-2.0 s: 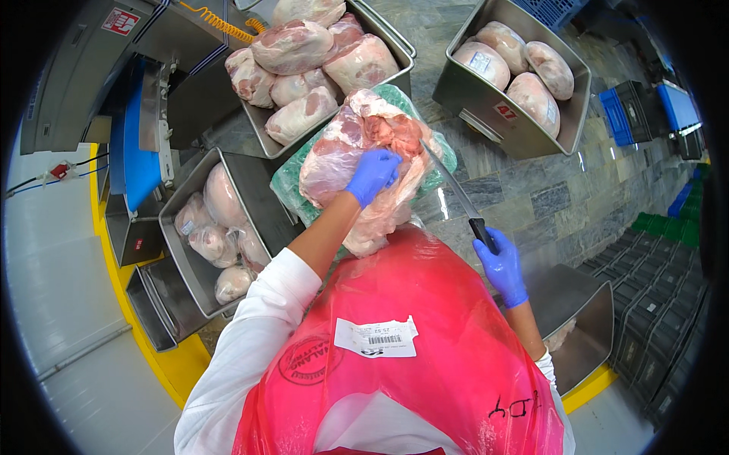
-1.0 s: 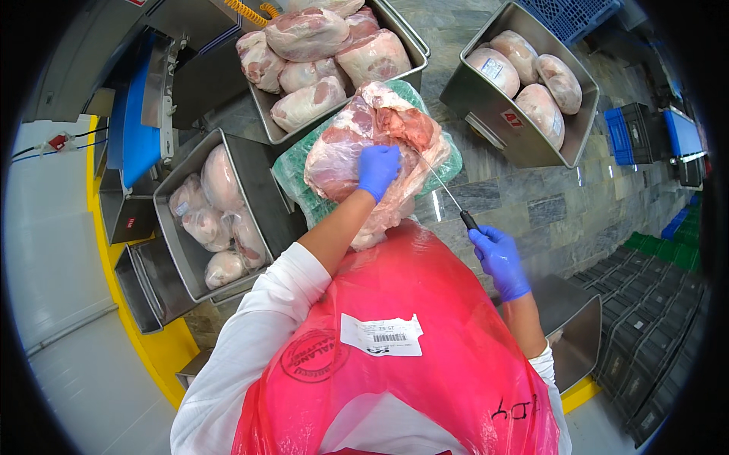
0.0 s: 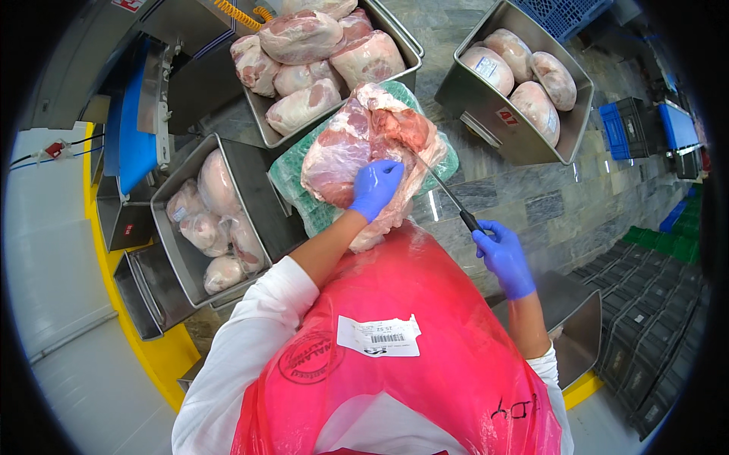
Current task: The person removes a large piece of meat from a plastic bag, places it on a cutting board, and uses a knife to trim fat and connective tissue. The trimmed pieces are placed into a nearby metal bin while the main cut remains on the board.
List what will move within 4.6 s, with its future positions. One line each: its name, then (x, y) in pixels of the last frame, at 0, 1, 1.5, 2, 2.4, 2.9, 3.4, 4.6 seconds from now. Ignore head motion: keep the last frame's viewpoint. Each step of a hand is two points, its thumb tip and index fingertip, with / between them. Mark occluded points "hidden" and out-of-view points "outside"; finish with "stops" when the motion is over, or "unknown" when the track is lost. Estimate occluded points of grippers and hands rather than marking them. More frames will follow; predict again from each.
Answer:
long knife with black handle: (449, 195) (440, 147) (428, 198) (436, 183) (472, 151) (464, 170) (477, 230) (388, 238)
large cut of raw meat: (366, 143) (380, 148) (383, 150) (379, 149) (375, 149) (365, 148) (366, 158) (377, 149)
clear plastic meat bag: (382, 221) (372, 228) (372, 228) (372, 228) (372, 228) (372, 225) (348, 223) (325, 211)
left hand: (400, 166)/(396, 168) (367, 136)/(344, 111) (360, 140)/(334, 116) (361, 155)/(342, 125) (411, 207)/(407, 177) (357, 201)/(360, 183) (312, 195)/(316, 174) (309, 166)/(297, 164)
right hand: (475, 233)/(474, 229) (469, 166)/(465, 156) (429, 234)/(437, 215) (448, 224)/(452, 197) (479, 185)/(487, 164) (479, 201)/(481, 181) (495, 262)/(495, 243) (424, 293)/(422, 262)

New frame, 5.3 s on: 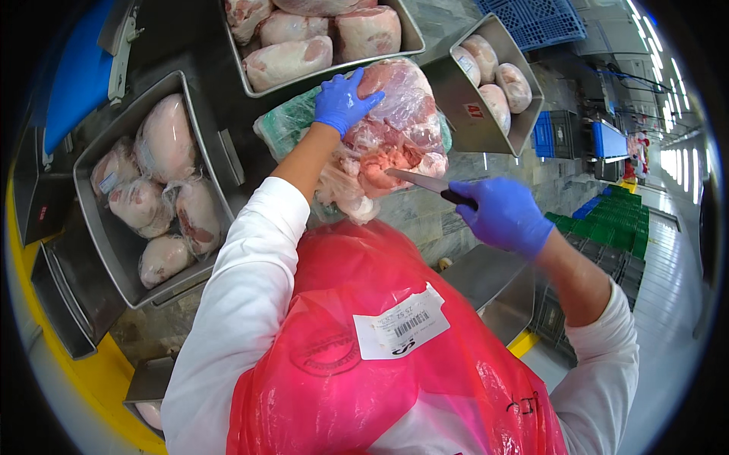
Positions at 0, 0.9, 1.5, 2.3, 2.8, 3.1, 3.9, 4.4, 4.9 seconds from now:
long knife with black handle: (432, 184) (444, 188) (448, 196) (425, 196) (457, 210) (457, 203) (448, 210) (439, 205) (423, 216)
left hand: (381, 98)/(358, 69) (388, 106)/(346, 76) (396, 98)/(368, 64) (376, 97)/(357, 63) (373, 108)/(342, 73) (380, 107)/(347, 72) (382, 108)/(348, 74) (379, 111)/(333, 81) (373, 106)/(329, 78)
right hand: (464, 210)/(458, 195) (482, 232)/(471, 203) (483, 235)/(470, 209) (452, 233)/(450, 214) (497, 251)/(492, 228) (493, 245)/(486, 218) (478, 255)/(476, 228) (464, 241)/(459, 217) (436, 249)/(438, 231)

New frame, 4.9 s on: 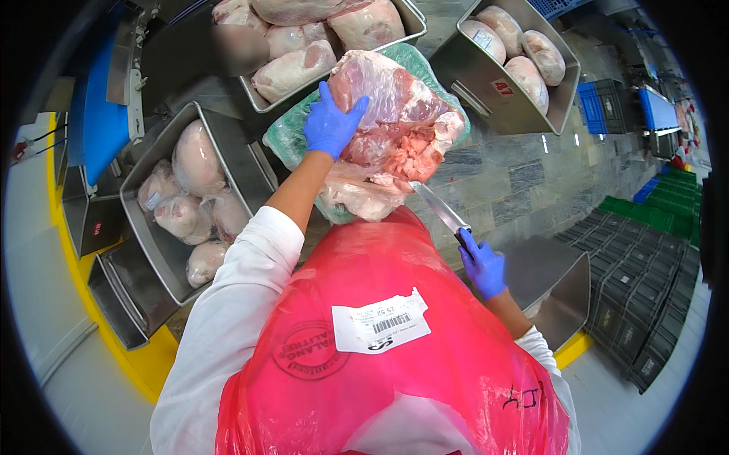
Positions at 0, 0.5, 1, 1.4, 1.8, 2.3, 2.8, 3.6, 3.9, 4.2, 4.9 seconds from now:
long knife with black handle: (444, 213) (420, 198) (452, 212) (435, 211) (424, 205) (450, 218) (462, 230) (446, 222) (428, 206) (436, 213) (415, 204)
clear plastic meat bag: (361, 192) (361, 192) (349, 189) stops
left hand: (368, 103)/(320, 84) (355, 102)/(317, 81) (369, 173)/(365, 168) (378, 171)/(373, 172) (372, 190)/(364, 190) (382, 162)/(374, 171) (398, 185)/(383, 183) (382, 95)/(348, 62) (383, 94)/(337, 73) (378, 87)/(338, 77) (374, 81)/(335, 67)
right hand: (461, 249)/(461, 229) (432, 229)/(438, 210) (473, 257)/(479, 230) (445, 248)/(456, 224) (435, 240)/(445, 218) (475, 264)/(481, 239) (488, 277)/(493, 249) (476, 268)/(471, 239) (457, 250)/(455, 222) (455, 250)/(455, 225) (429, 235)/(432, 217)

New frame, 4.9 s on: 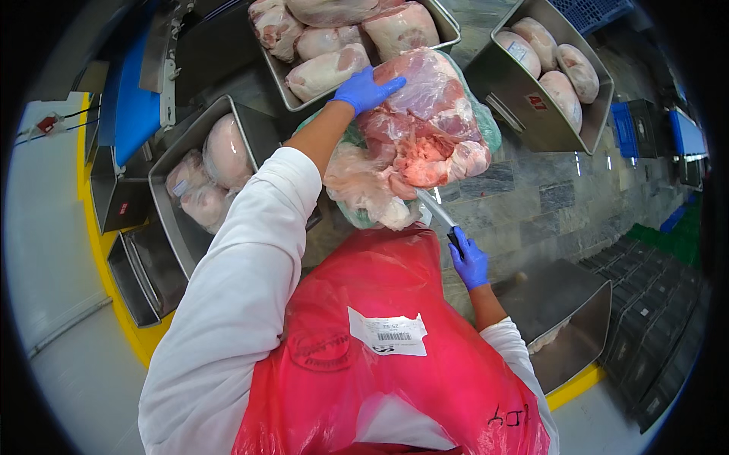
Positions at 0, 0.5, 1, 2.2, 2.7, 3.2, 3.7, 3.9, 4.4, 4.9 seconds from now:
long knife with black handle: (440, 214) (479, 249) (395, 89) (397, 91) (398, 93) (391, 91) (387, 91) (394, 92) (445, 113) (491, 343)
large cut of raw meat: (425, 117) (418, 121) (412, 121) (406, 125) (402, 124) (398, 125) (392, 123) (396, 124) (422, 138) (475, 194)
clear plastic meat bag: (367, 188) (352, 185) (343, 190) (333, 196) (340, 191) (341, 185) (338, 182) (343, 179) (339, 190) (536, 313)
left hand: (402, 84)/(365, 70) (390, 183)/(384, 180) (396, 182)/(393, 183) (380, 215)/(365, 164) (382, 210)/(374, 174) (397, 212)/(409, 196) (351, 178)/(333, 166) (358, 181)/(338, 166) (331, 178)/(330, 168) (526, 262)/(533, 251)
right hand: (451, 247)/(456, 228) (495, 289)/(505, 265) (424, 137)/(435, 95) (424, 136)/(432, 92) (423, 138)/(431, 93) (421, 138)/(428, 94) (418, 138)/(424, 95) (421, 140)/(430, 98) (452, 169)/(468, 149) (470, 349)/(471, 350)

